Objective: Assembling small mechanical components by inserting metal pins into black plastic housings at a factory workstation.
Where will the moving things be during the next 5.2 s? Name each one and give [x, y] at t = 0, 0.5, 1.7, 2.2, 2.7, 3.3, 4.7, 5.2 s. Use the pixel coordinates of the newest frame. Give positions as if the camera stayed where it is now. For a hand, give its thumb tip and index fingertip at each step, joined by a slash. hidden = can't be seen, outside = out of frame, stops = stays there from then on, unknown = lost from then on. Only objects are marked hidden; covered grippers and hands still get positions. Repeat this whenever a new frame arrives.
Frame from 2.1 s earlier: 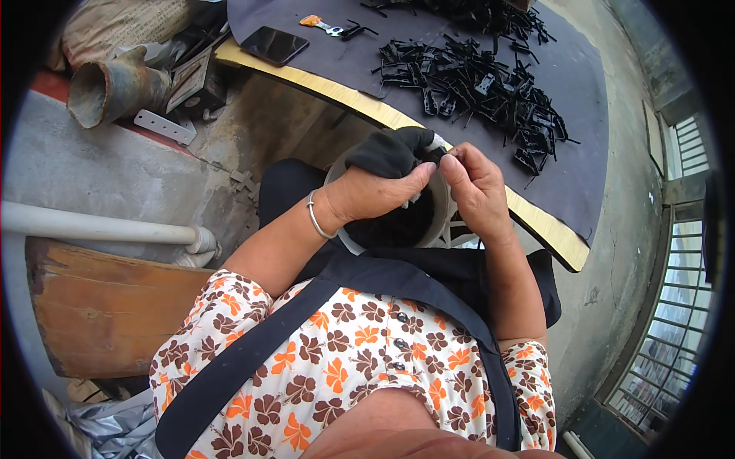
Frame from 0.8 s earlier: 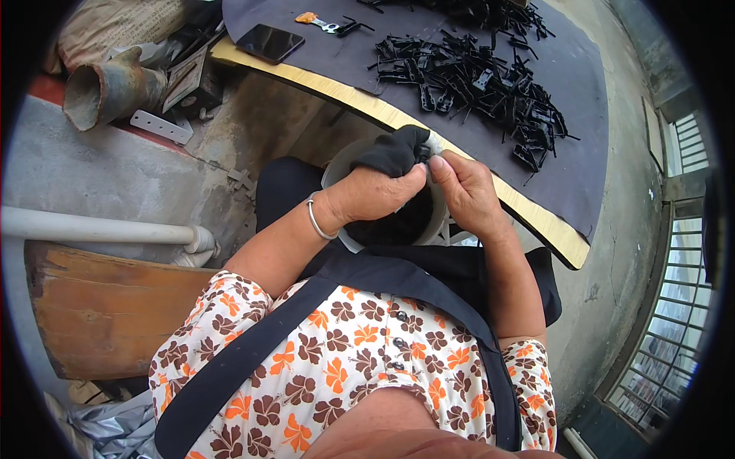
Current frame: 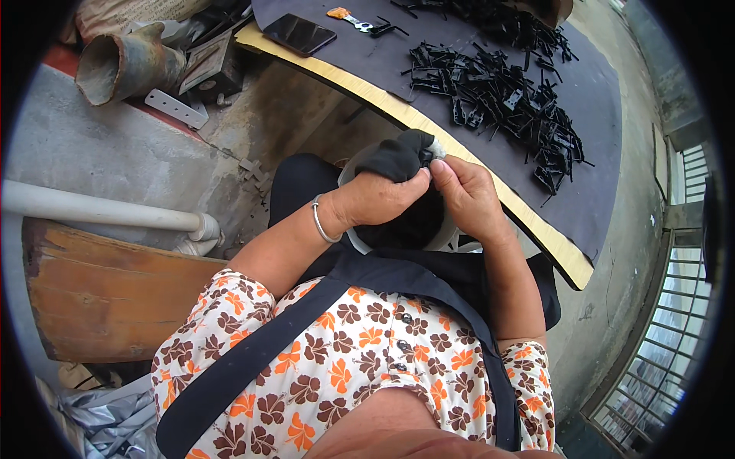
small metal hand tool: hidden hidden hidden hidden [456, 186] [464, 171] hidden hidden
black plastic buckle piece: hidden [466, 121] [450, 167] [453, 157] [442, 152] [446, 166] hidden hidden
left hand: [425, 169]/[433, 157] [421, 170]/[421, 148] [443, 179]/[445, 161] [446, 175]/[446, 156] [437, 161]/[444, 134] [446, 183]/[453, 164] [454, 72]/[464, 68] [384, 52]/[387, 37]
right hand: [430, 164]/[431, 183] [457, 121]/[474, 112] [457, 168]/[461, 179] [459, 156]/[446, 171] [458, 182]/[454, 178] [456, 173]/[462, 188] [532, 110]/[533, 98] [456, 53]/[455, 41]

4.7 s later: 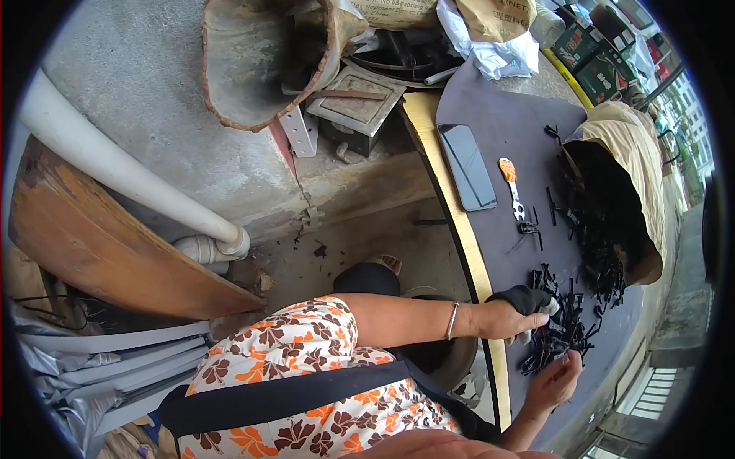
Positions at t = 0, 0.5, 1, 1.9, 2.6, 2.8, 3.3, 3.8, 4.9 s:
left hand: [546, 317]/[552, 308] [517, 260]/[528, 247] [540, 287]/[536, 270] [538, 294]/[539, 296] [537, 288]/[537, 279] [532, 291]/[535, 281] [531, 296]/[535, 285] [528, 273]/[540, 263] [519, 272]/[529, 261]
right hand: [564, 358]/[572, 351] [557, 292]/[564, 286] [560, 295]/[568, 287] [537, 291]/[539, 286] [551, 285]/[537, 296] [550, 285]/[535, 295] [548, 289]/[533, 298] [537, 277]/[525, 297] [530, 268]/[517, 283]

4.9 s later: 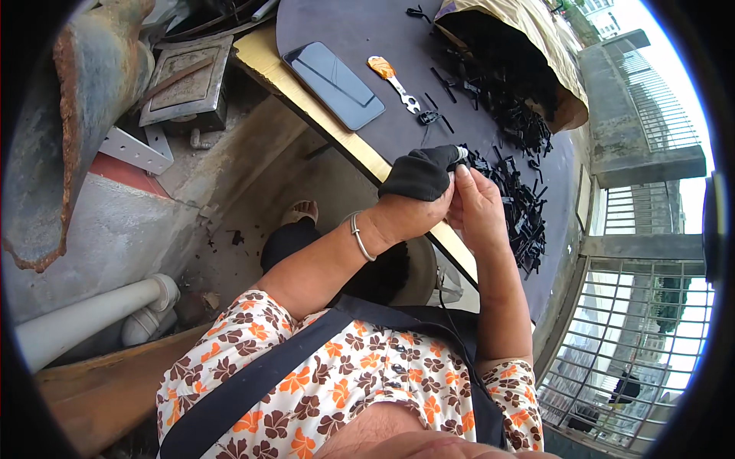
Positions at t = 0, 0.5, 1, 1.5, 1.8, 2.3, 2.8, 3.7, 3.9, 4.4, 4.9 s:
small metal hand tool: hidden [477, 172] [466, 190] [471, 200] [473, 206] [477, 213] [500, 264] [485, 258] [483, 257] [489, 275] [495, 265]
black plastic buckle piece: [456, 166] [456, 164] [452, 169] [459, 187] [453, 233] hidden hidden hidden hidden hidden hidden
black plastic buckle piece: hidden hidden hidden hidden hidden [471, 210] [488, 268] [478, 260] [478, 262] [478, 248] [473, 263]
left hand: [452, 173]/[457, 158] [453, 171]/[454, 155] [449, 176]/[463, 162] [457, 198]/[468, 191] [445, 241]/[452, 231] [437, 238]/[451, 229] [481, 276]/[490, 259] [479, 267]/[483, 253] [482, 269]/[495, 257] [477, 258]/[482, 242] [470, 275]/[476, 267]
right hand: [460, 164]/[453, 184] [471, 174]/[458, 184] [471, 191]/[472, 185] [462, 194]/[456, 209] [458, 235]/[451, 251] [466, 215]/[482, 210] [489, 272]/[491, 259] [483, 264]/[480, 269] [479, 262]/[476, 269] [485, 272]/[487, 268] [479, 268]/[474, 275]

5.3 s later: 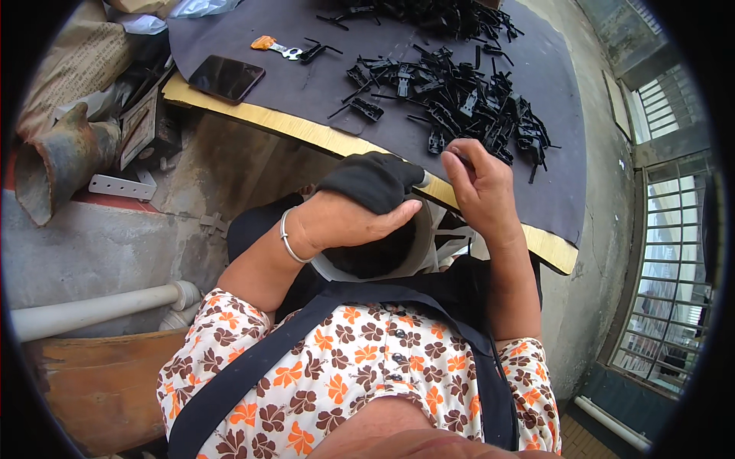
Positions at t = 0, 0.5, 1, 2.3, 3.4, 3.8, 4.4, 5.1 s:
small metal hand tool: [463, 158] [456, 156] hidden [437, 184] [447, 155] [447, 168] [412, 220] hidden
black plastic buckle piece: hidden [445, 139] [422, 154] [416, 160] hidden hidden hidden hidden
black plastic buckle piece: [436, 141] [436, 141] [436, 141] [436, 141] [436, 141] [425, 159] [432, 166] [423, 168]
left hand: [410, 193]/[410, 181] [404, 180]/[405, 166] [423, 161]/[419, 143] [419, 172]/[421, 159] [394, 181]/[394, 169] [395, 153]/[407, 135] [426, 171]/[431, 154] [419, 181]/[427, 162]
right hand: [448, 154]/[451, 153] [459, 160]/[459, 147] [432, 195]/[424, 179] [432, 189]/[431, 175] [424, 160]/[445, 166] [436, 178]/[449, 166] [401, 213]/[412, 204] [429, 172]/[436, 186]

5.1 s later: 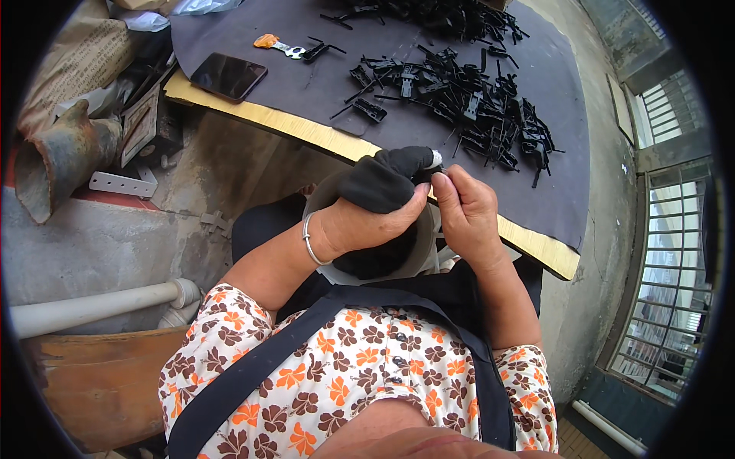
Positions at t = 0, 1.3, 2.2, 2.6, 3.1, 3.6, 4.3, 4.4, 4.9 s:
small metal hand tool: hidden hidden [437, 219] [461, 178] [461, 186] [460, 194] [454, 188] [450, 188] [448, 189]
black plastic buckle piece: hidden hidden [434, 166] [435, 187] [430, 173] [425, 160] [431, 185] [430, 183] [426, 178]
left hand: [423, 184]/[431, 165] [420, 198]/[430, 181] [433, 181]/[430, 171] [439, 200]/[450, 182] [430, 191]/[440, 172] [425, 174]/[432, 150] [429, 196]/[442, 188] [429, 194]/[441, 187] [422, 192]/[436, 188]
right hand: [433, 176]/[440, 190] [426, 185]/[433, 198] [449, 204]/[449, 199] [444, 179]/[456, 181] [437, 181]/[436, 196] [449, 194]/[449, 188] [438, 194]/[450, 202] [442, 199]/[452, 204] [441, 193]/[449, 206]

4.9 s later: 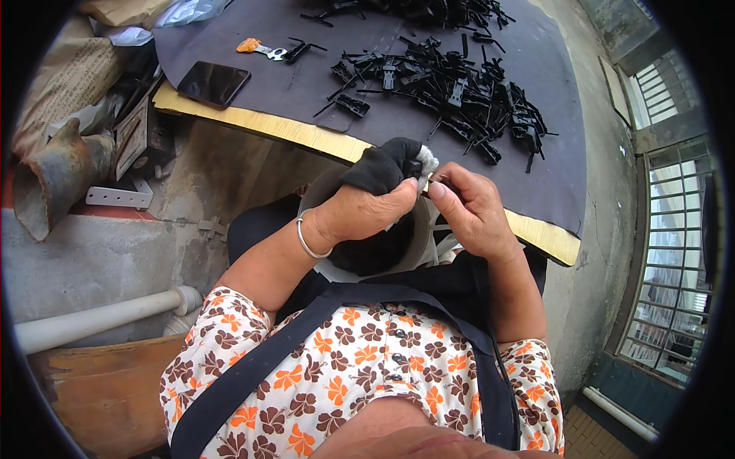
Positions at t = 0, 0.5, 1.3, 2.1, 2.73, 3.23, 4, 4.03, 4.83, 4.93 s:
small metal hand tool: [436, 179] [441, 178] [449, 175] hidden hidden [448, 178] [498, 144] [505, 141] [457, 174] [455, 173]
black plastic buckle piece: [487, 151] [487, 151] [428, 187] [420, 172] [421, 179] [425, 176] hidden hidden hidden hidden
black plastic buckle piece: hidden hidden hidden hidden hidden [495, 121] [495, 121] [495, 121] [429, 184] [425, 177]
left hand: [410, 184]/[423, 179] [417, 192]/[426, 184] [434, 202]/[446, 166] [419, 190]/[434, 163] [416, 189]/[431, 168] [418, 192]/[438, 165] [412, 191]/[420, 188] [413, 189]/[422, 182] [427, 183]/[432, 164] [426, 188]/[434, 171]
right hand: [428, 183]/[439, 196] [434, 176]/[439, 188] [435, 186]/[439, 184] [433, 178]/[442, 189] [432, 184]/[436, 191] [438, 185]/[443, 184] [473, 164]/[475, 166] [487, 156]/[491, 153] [435, 174]/[449, 181] [436, 172]/[448, 183]

